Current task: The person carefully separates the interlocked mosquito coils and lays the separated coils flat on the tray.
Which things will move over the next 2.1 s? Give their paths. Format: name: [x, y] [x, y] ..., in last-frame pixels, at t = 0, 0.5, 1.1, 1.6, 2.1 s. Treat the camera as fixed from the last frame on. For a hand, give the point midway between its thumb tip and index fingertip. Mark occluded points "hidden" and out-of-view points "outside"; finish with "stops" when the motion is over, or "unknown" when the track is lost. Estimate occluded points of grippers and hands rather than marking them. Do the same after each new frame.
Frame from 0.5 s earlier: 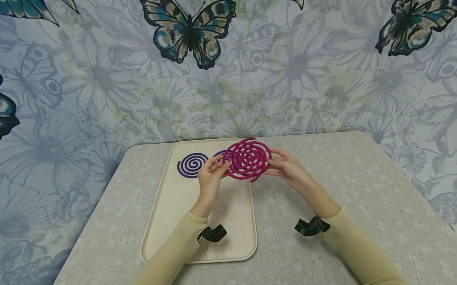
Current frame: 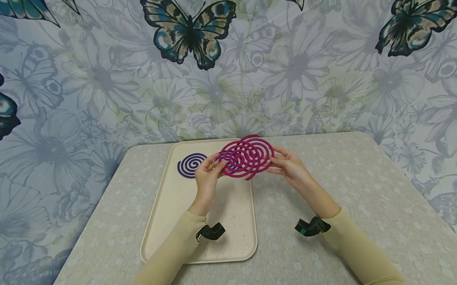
pink mosquito coil: [237, 160] [228, 160] [204, 170] [193, 189] hidden
left hand: [216, 156] [207, 156] [182, 168] [171, 183] unknown

